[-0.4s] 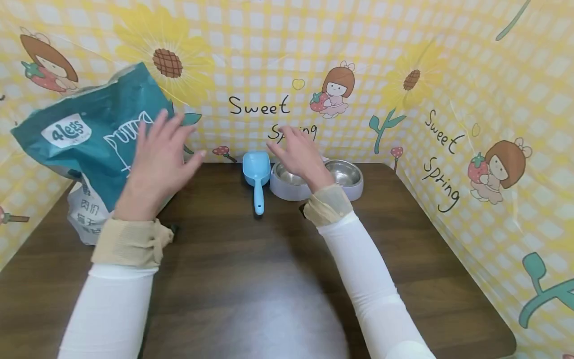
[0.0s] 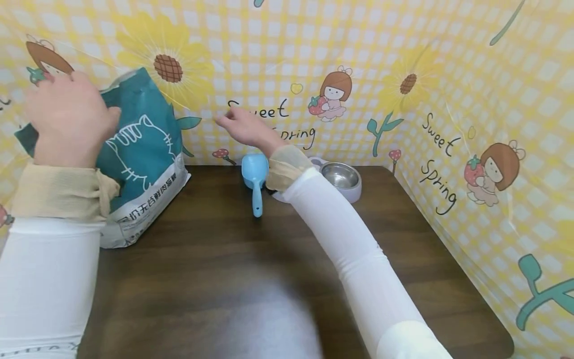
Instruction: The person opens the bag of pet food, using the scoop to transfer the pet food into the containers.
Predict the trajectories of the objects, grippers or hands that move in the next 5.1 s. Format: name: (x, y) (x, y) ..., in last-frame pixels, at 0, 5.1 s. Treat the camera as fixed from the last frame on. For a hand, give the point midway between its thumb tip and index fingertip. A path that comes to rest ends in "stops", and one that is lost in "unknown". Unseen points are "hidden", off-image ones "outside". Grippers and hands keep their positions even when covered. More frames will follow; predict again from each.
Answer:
teal and white pet food bag: (121, 160) (134, 164)
right hand: (212, 119) (175, 107)

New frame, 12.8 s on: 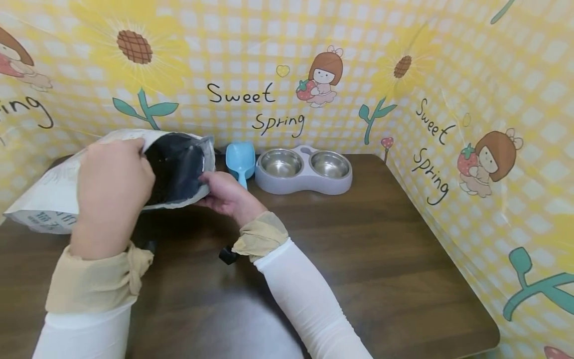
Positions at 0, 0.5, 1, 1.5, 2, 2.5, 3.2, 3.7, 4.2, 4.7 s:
teal and white pet food bag: (143, 177) (134, 177) (120, 173) (150, 167) (126, 173) (133, 170) (144, 171) stops
right hand: (186, 176) (184, 175) (166, 180) (207, 163) (171, 174) (184, 180) (224, 155) (243, 186) (239, 200) (240, 198)

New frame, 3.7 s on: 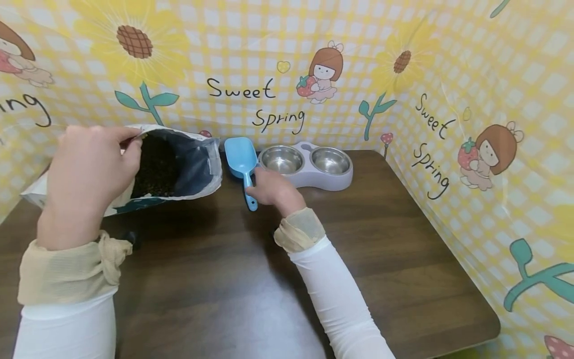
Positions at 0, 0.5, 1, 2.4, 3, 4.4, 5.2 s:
blue plastic scoop: (242, 164) (242, 162) (242, 162) (244, 170) (254, 147) (188, 169) (182, 170)
left hand: (130, 137) (132, 137) (134, 138) (137, 140) (140, 141) (141, 143) (144, 145)
right hand: (244, 184) (239, 198) (241, 196) (250, 176) (267, 158) (204, 185) (191, 179)

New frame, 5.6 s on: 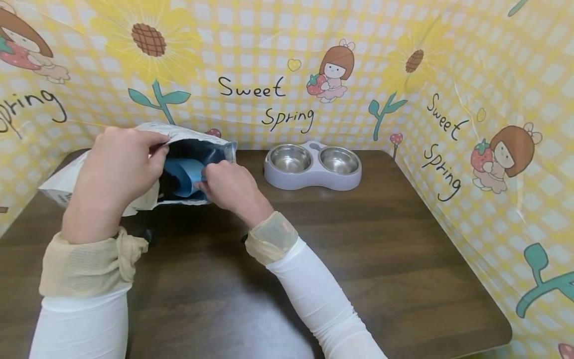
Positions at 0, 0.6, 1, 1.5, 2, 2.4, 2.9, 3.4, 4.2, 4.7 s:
blue plastic scoop: (187, 177) (183, 183) (182, 183) (183, 182) (185, 177) (189, 173) (195, 173) (200, 170) (233, 166) (258, 160)
right hand: (195, 185) (192, 191) (192, 190) (195, 188) (205, 182) (213, 178) (220, 179) (229, 175) (264, 169) (291, 165)

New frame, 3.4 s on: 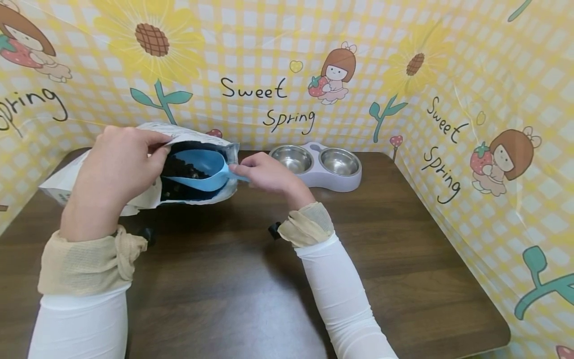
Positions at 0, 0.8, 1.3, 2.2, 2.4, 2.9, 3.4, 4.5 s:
blue plastic scoop: (203, 171) (235, 166) (260, 161) (297, 143) (302, 143) (309, 151) (306, 155) (298, 155)
right hand: (231, 176) (266, 170) (293, 165) (318, 157) (320, 157) (320, 161) (318, 163) (305, 160)

